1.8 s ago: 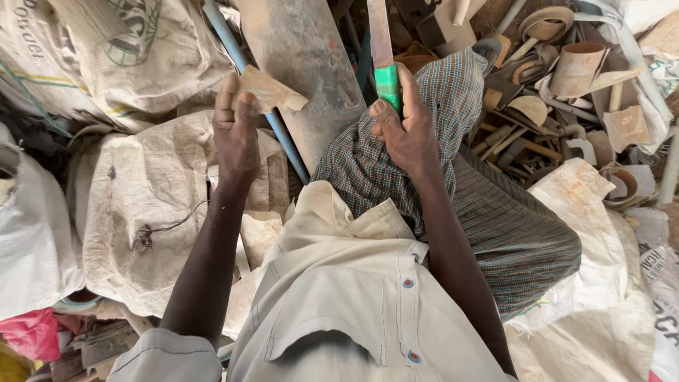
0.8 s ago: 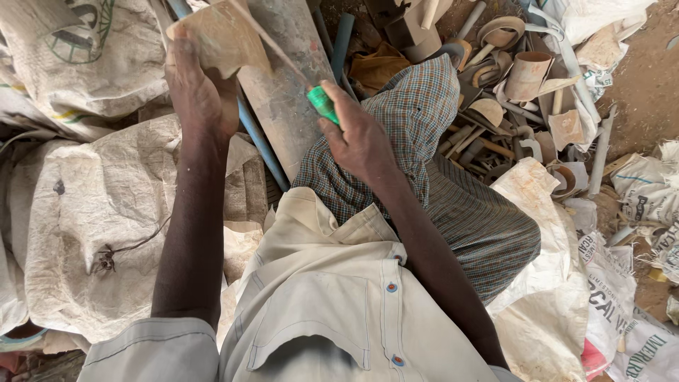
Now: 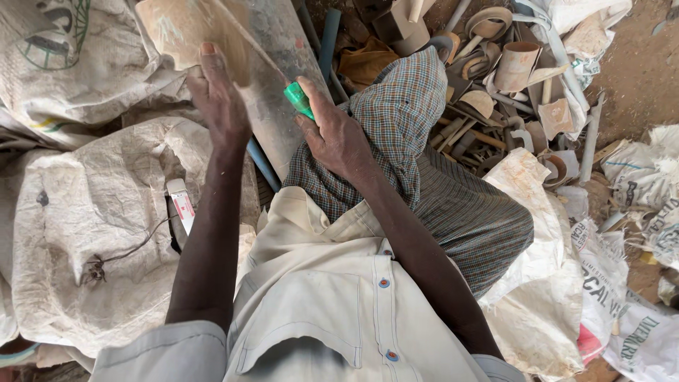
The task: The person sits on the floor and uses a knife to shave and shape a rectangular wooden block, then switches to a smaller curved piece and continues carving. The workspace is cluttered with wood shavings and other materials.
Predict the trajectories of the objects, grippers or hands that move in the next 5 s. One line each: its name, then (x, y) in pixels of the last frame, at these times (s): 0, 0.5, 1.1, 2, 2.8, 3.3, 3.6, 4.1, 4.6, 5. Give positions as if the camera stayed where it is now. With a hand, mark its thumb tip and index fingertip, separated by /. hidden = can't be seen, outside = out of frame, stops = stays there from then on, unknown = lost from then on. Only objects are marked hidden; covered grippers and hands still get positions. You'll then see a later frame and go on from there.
knife with green handle: (267, 60) (360, 114) outside (507, 380) (505, 372) (515, 370) (515, 378) (513, 362) (507, 357) (508, 353)
curved tan pipe fragment: (191, 34) (301, 115) (584, 362) (486, 361) (484, 353) (487, 347) (490, 350) (489, 338) (482, 333) (498, 338)
left hand: (204, 57)/(217, 74) (305, 144)/(297, 128) (581, 377)/(562, 365) (488, 362)/(487, 351) (480, 357)/(489, 353) (484, 349)/(491, 336) (479, 346)/(490, 343) (482, 346)/(487, 338) (477, 340)/(487, 337) (496, 345)/(501, 333)
right hand: (301, 123)/(306, 78) (353, 146)/(382, 109) outside outside (493, 379)/(509, 381) (493, 378)/outside (498, 379)/outside (487, 371)/(505, 373) (486, 365)/(508, 370) (484, 361)/(503, 363)

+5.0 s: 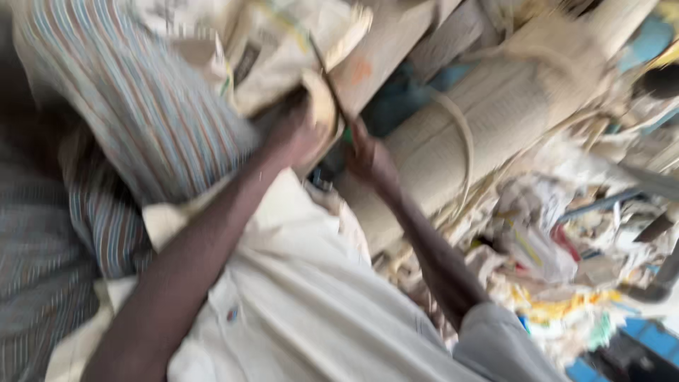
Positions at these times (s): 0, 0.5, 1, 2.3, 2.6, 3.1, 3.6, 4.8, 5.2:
knife with green handle: (336, 104) (337, 112) (328, 124) (353, 129) (347, 116) (346, 122) (358, 126) (367, 133) (367, 121)
curved tan pipe fragment: (321, 106) (323, 110) (315, 117) (347, 112) (333, 118) (334, 111) (347, 104) (357, 104) (356, 97)
left hand: (328, 117)/(318, 92) (324, 132)/(313, 103) (327, 127)/(319, 101) (330, 145)/(331, 120) (330, 141)/(328, 115) (332, 141)/(330, 115) (342, 137)/(336, 102) (342, 142)/(339, 103) (343, 138)/(337, 96)
right hand: (345, 150)/(349, 114) (344, 154)/(349, 121) (341, 156)/(347, 122) (346, 162)/(354, 130) (352, 149)/(361, 117) (350, 160)/(358, 126) (350, 165)/(356, 130) (355, 158)/(363, 125) (355, 155)/(363, 120)

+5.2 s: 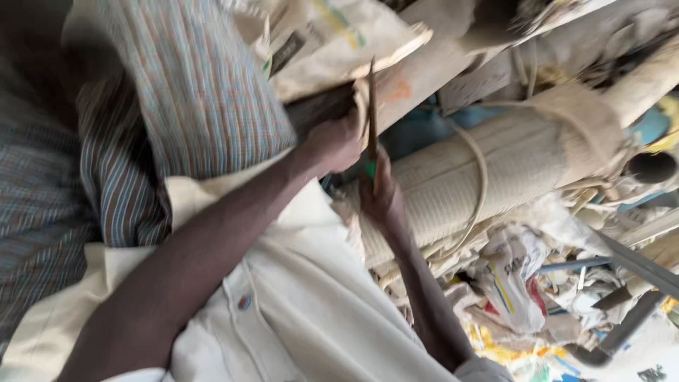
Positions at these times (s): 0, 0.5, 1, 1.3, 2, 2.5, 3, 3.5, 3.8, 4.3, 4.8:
knife with green handle: (372, 133) (362, 117) (358, 102) (358, 115) (374, 125) (359, 115) (345, 114) (348, 145) (354, 115) (357, 139) (372, 131)
curved tan pipe fragment: (361, 108) (346, 104) (344, 97) (345, 103) (358, 109) (346, 115) (333, 120) (331, 137) (339, 112) (343, 126) (353, 134)
left hand: (345, 147)/(342, 106) (344, 142)/(338, 109) (339, 134)/(328, 107) (340, 132)/(336, 113) (331, 142)/(333, 115) (331, 139)/(329, 121) (330, 140)/(327, 115) (334, 141)/(334, 109) (327, 145)/(325, 124) (337, 150)/(339, 124) (329, 148)/(334, 135)
right hand: (358, 165)/(369, 131) (358, 160)/(367, 129) (353, 154)/(364, 123) (352, 157)/(360, 126) (357, 157)/(366, 128) (355, 158)/(363, 127) (349, 156)/(354, 123) (348, 173)/(357, 142) (352, 165)/(361, 134) (355, 169)/(367, 138) (362, 176)/(371, 144)

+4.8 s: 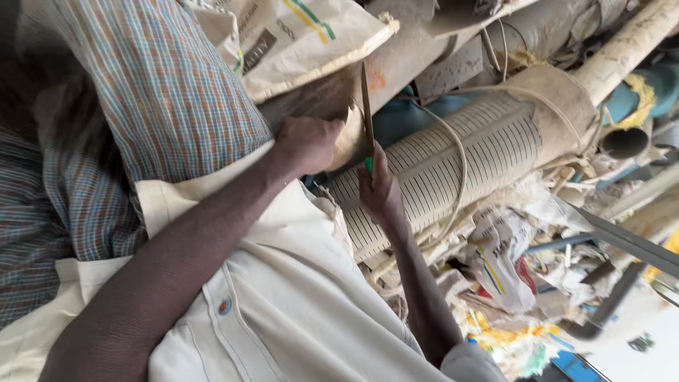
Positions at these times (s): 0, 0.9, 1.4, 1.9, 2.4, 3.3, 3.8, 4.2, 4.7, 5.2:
knife with green handle: (369, 133) (364, 147) (361, 124) (364, 131) (357, 126) (360, 121) (357, 107) (365, 105) (378, 119) (331, 30)
curved tan pipe fragment: (350, 135) (348, 138) (344, 127) (347, 128) (341, 133) (346, 130) (345, 129) (348, 121) (354, 78) (240, 24)
left hand: (326, 148)/(331, 136) (332, 146)/(335, 130) (339, 144)/(340, 119) (337, 138)/(339, 115) (338, 142)/(336, 121) (341, 139)/(337, 121) (334, 139)/(342, 110) (333, 146)/(337, 119) (332, 114)/(329, 100) (268, 101)/(265, 80)
right hand: (358, 177)/(369, 145) (366, 170)/(374, 140) (363, 168)/(368, 139) (357, 155)/(361, 126) (364, 155)/(366, 126) (362, 152)/(361, 119) (360, 149)/(362, 119) (363, 149)/(365, 126) (365, 146)/(372, 114) (308, 96)/(316, 39)

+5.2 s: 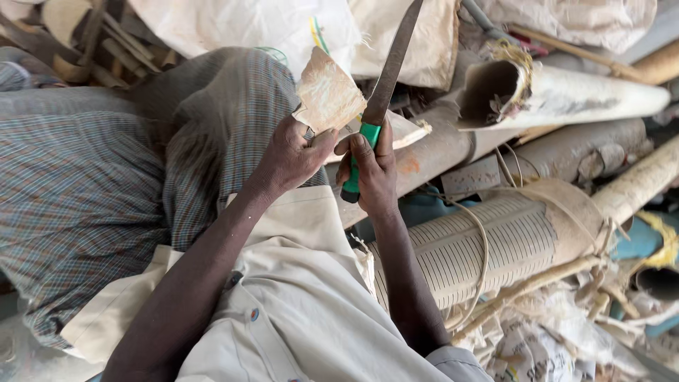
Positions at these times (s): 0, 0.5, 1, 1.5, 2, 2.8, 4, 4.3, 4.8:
knife with green handle: (377, 106) (236, 79) (115, 91) (113, 131) (124, 61) (125, 104) (111, 67) (105, 75) (105, 193)
curved tan pipe fragment: (329, 95) (179, 94) (79, 125) (80, 118) (125, 92) (121, 72) (112, 84) (103, 91) (91, 182)
left hand: (334, 137)/(334, 127) (152, 88)/(189, 65) (14, 119)/(85, 79) (48, 111)/(105, 75) (75, 105)/(120, 82) (80, 94)/(132, 94) (73, 94)/(130, 87) (94, 101)/(120, 83) (46, 187)/(91, 161)
right hand: (357, 140)/(367, 112) (236, 116)/(235, 86) (144, 133)/(144, 113) (155, 146)/(153, 129) (154, 118)/(156, 99) (153, 131)/(148, 117) (142, 121)/(145, 119) (147, 140)/(141, 128) (126, 204)/(125, 190)

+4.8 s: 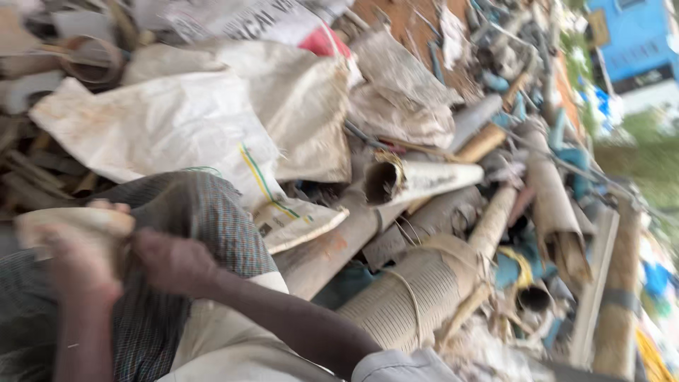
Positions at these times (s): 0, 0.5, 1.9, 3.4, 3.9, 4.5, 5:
knife with green handle: (115, 239) (100, 237) (191, 169) (180, 183) (185, 165) (172, 153) (177, 180)
curved tan pipe fragment: (80, 231) (82, 231) (165, 164) (165, 170) (166, 170) (153, 160) (152, 170)
left hand: (37, 234)/(75, 211) (62, 230)/(95, 210) (164, 164)/(172, 174) (166, 162)/(186, 178) (172, 166)/(181, 194) (170, 165)/(169, 173) (123, 165)/(148, 184)
right hand: (136, 250)/(135, 236) (152, 249)/(154, 238) (200, 206)/(205, 195) (197, 202)/(199, 184) (198, 200)/(202, 189) (192, 195)/(189, 178) (184, 195)/(185, 188)

